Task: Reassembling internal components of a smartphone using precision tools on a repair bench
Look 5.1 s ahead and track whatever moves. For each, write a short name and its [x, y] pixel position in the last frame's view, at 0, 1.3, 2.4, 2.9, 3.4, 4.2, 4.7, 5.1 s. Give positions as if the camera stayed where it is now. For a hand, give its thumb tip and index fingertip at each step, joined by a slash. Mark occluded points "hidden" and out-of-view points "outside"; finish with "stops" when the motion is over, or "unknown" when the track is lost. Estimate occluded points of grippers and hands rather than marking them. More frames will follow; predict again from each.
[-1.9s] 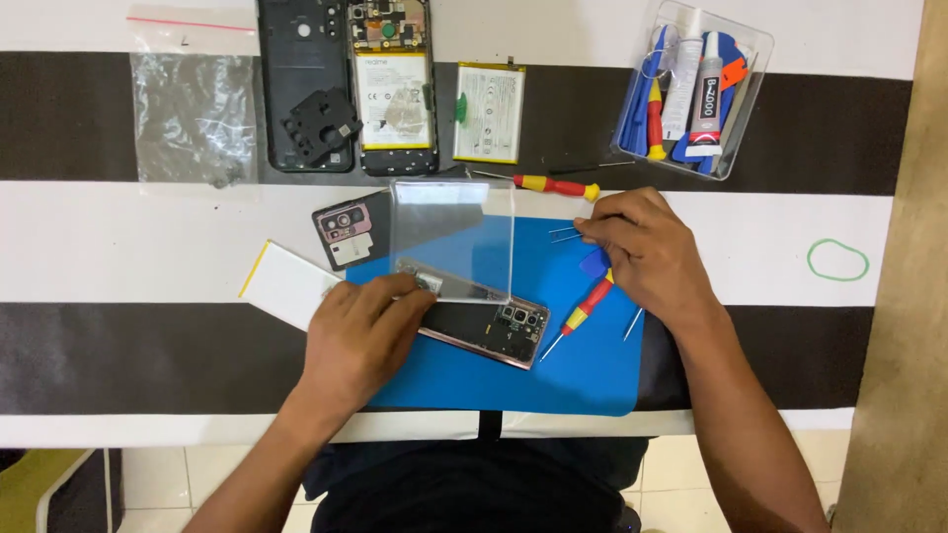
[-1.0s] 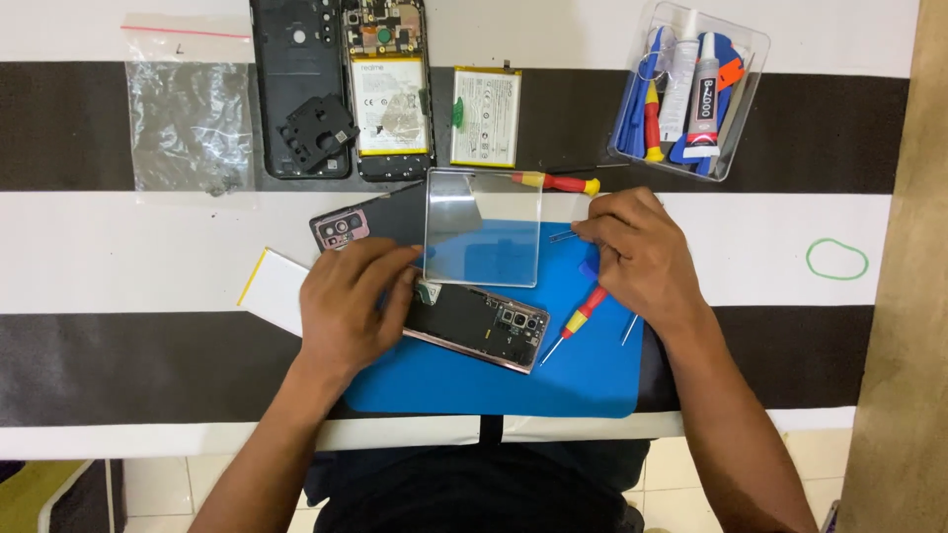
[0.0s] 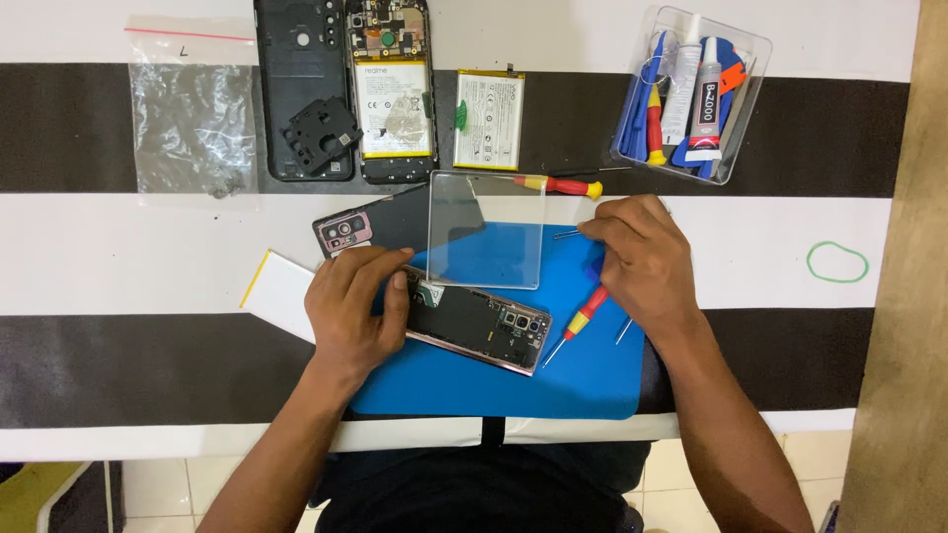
metal tweezers: [578, 232] [546, 231] [555, 243] [564, 238] stops
left hand: [400, 270]/[411, 251] [404, 261]/[412, 236] [431, 239]/[424, 219] stops
right hand: [601, 224]/[579, 232] [553, 234]/[541, 225] [564, 248]/[548, 246] [568, 243]/[554, 239] [569, 243]/[556, 236] [578, 237]/[564, 240] [592, 230]/[573, 238] [565, 240]/[552, 242]

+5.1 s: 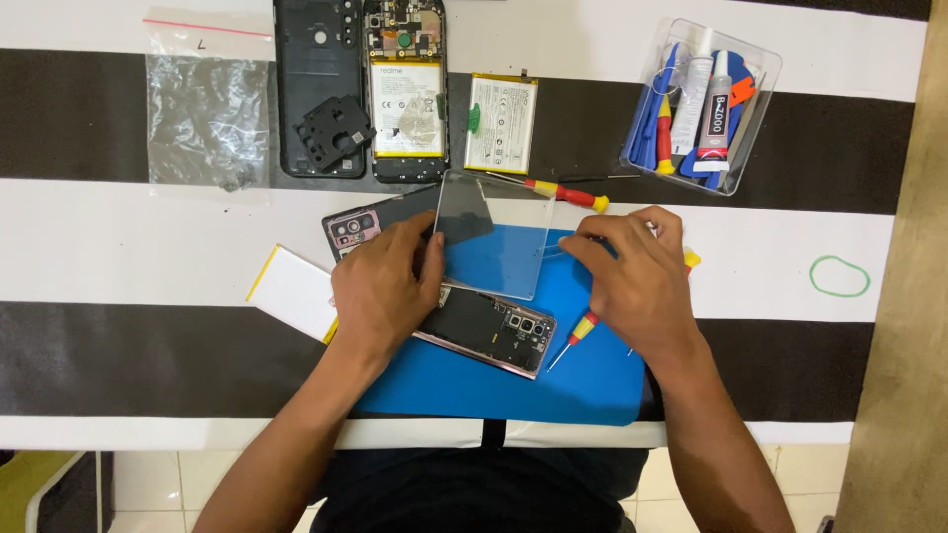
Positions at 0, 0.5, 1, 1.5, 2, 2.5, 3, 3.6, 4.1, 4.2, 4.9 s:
clear plastic lid: [495, 234] [494, 235] [491, 237] [491, 239] [492, 239] [505, 234] [568, 76] [607, 104] [602, 128] stops
metal tweezers: [581, 246] [585, 247] [583, 250] [573, 254] [575, 250] [661, 220] hidden hidden hidden hidden hidden
clear plastic box of tools: [701, 108] [701, 108] [701, 108] [701, 108] [701, 108] [701, 108] [711, 106] [725, 123] stops
red and yellow screwdriver: [689, 264] [689, 264] [689, 264] [689, 264] [689, 264] [689, 264] [689, 264] [689, 264] [689, 264] [689, 264] [704, 333]
left hand: [437, 238]/[432, 215] [435, 237]/[432, 216] [433, 237]/[430, 219] [434, 239]/[431, 218] [433, 238]/[431, 221] [443, 223]/[441, 203] [503, 79]/[499, 64] [550, 91]/[537, 107] [556, 146]/[536, 131] [549, 161]/[535, 136] [528, 200]/[531, 168]
right hand: [576, 245]/[563, 247] [577, 252]/[560, 251] [584, 248]/[561, 255] [574, 256]/[553, 256] [587, 247]/[571, 243] [659, 215]/[646, 196] [680, 181]/[684, 174] [710, 199]/[722, 198] [712, 241]/[728, 241] [685, 267]/[712, 254] [692, 276]/[697, 251]

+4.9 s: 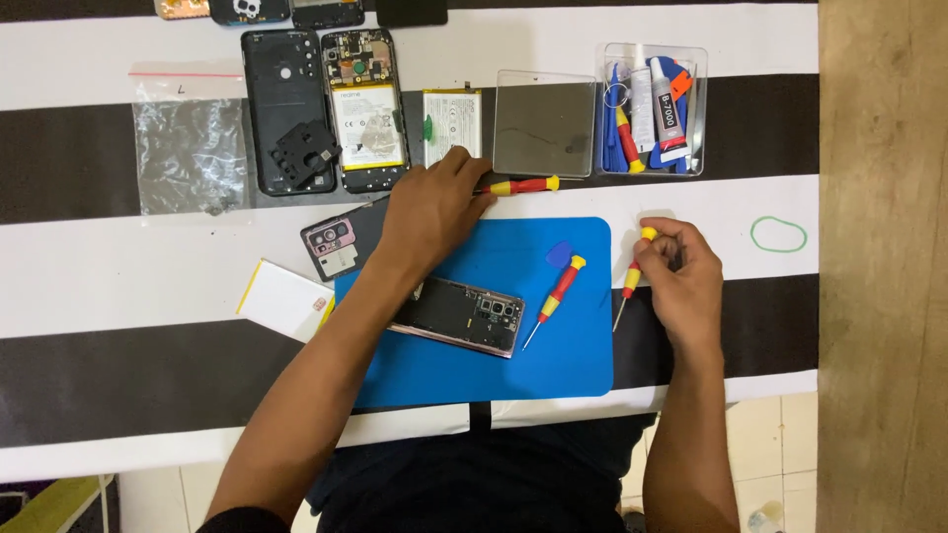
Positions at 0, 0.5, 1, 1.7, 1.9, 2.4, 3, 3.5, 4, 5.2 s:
metal tweezers: hidden hidden hidden hidden hidden hidden hidden hidden [593, 238] [754, 150]
red and yellow screwdriver: [555, 298] [555, 298] [555, 298] [555, 298] [555, 298] [555, 298] [555, 298] [555, 298] [553, 300] [687, 150]
red and yellow screwdriver: [634, 274] [618, 283] [615, 282] [616, 285] [615, 286] [614, 287] [602, 297] [554, 287] [530, 269] [530, 269]
left hand: [488, 194]/[488, 165] [424, 261]/[429, 238] [415, 277]/[421, 266] stops
right hand: [644, 245]/[646, 223] [630, 247]/[636, 226] [627, 244]/[634, 226] [628, 245]/[635, 228] [626, 244]/[636, 230] [625, 247]/[632, 228] [616, 260]/[623, 237] [566, 253]/[576, 235] [564, 238]/[584, 218] [727, 130]/[746, 142]

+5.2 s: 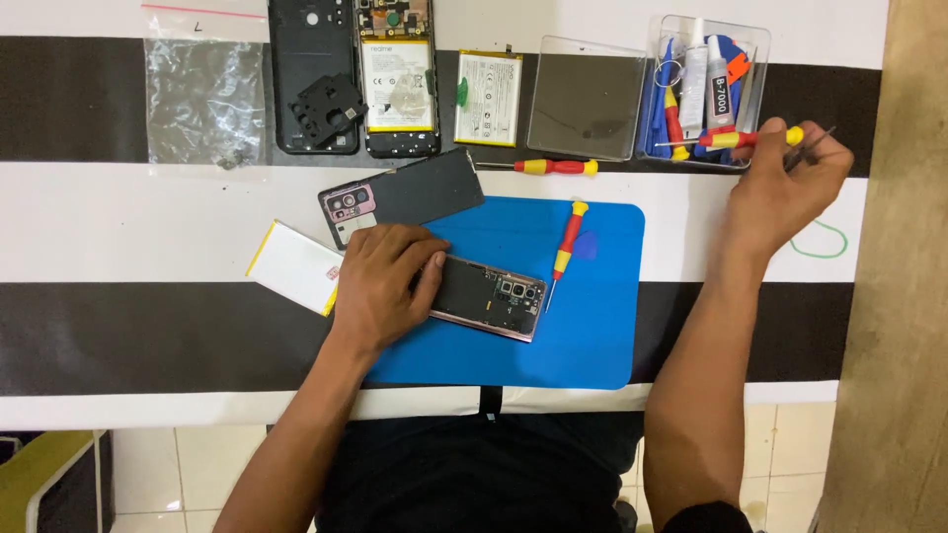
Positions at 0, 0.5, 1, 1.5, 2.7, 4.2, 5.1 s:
metal tweezers: [809, 147] [797, 175] [709, 214] [613, 256] [587, 309] stops
red and yellow screwdriver: [733, 141] [737, 115] [672, 132] stops
red and yellow screwdriver: [564, 253] [564, 253] [564, 253] [564, 253] [559, 254] [570, 263] [555, 275]
left hand: [441, 255]/[445, 248] [441, 256]/[445, 246] [444, 255]/[446, 252] [440, 280]/[437, 268] [493, 294]/[493, 275] [485, 285]/[494, 272] [485, 285]/[494, 270]
right hand: [781, 122]/[799, 137] [778, 131]/[792, 151] [675, 237]/[663, 216] [613, 249]/[607, 230] [556, 247]/[594, 216] [572, 261]/[607, 240] [547, 281]/[563, 265]

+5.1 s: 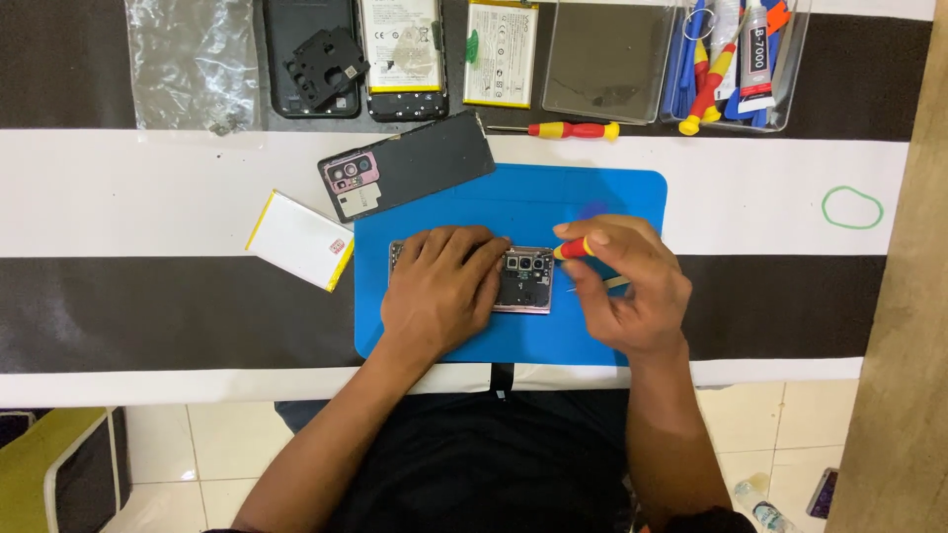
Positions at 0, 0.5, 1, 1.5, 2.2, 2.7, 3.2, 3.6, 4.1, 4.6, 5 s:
red and yellow screwdriver: [578, 247] [583, 247] [586, 250] [564, 248] [588, 249] [564, 268] [562, 248] [561, 247] [595, 231] [586, 239] [584, 242]
left hand: [497, 259]/[507, 244] [499, 259]/[506, 245] [499, 261]/[506, 245] [562, 264]/[564, 240] [506, 248]/[507, 216] [476, 253]/[473, 243] [467, 248]/[471, 246] [474, 252]/[473, 244] stops
right hand: [566, 255]/[586, 237] [568, 256]/[606, 236] [577, 250]/[611, 239] [567, 257]/[597, 211] [588, 256]/[621, 220] [568, 276]/[589, 250] [564, 254]/[589, 227] [554, 254]/[582, 219] [583, 242]/[644, 200] [571, 248]/[622, 211] [569, 251]/[614, 215]

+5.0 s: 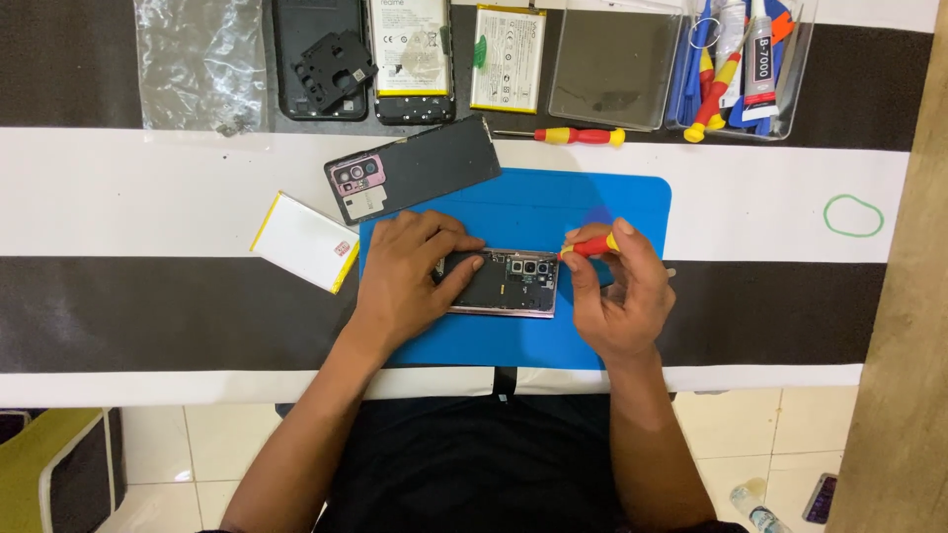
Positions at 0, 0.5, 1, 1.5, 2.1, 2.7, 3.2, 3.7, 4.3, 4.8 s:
red and yellow screwdriver: [590, 247] [597, 247] [597, 247] [612, 265] [606, 267] [628, 266] [695, 220] [715, 167] [748, 65] [665, 45]
left hand: [479, 258]/[478, 248] [479, 257]/[478, 247] [479, 256]/[478, 248] [480, 256]/[477, 248] [479, 256]/[478, 248] [502, 265]/[501, 252] [497, 238]/[505, 226] [490, 237]/[495, 222] stops
right hand: [575, 256]/[621, 221] [583, 251]/[633, 218] [584, 251]/[635, 220] [599, 270]/[652, 243] [594, 273]/[642, 247] [617, 270]/[688, 243] [680, 219]/[788, 193] [700, 167]/[830, 129] [734, 59]/[868, 1] [649, 46]/outside

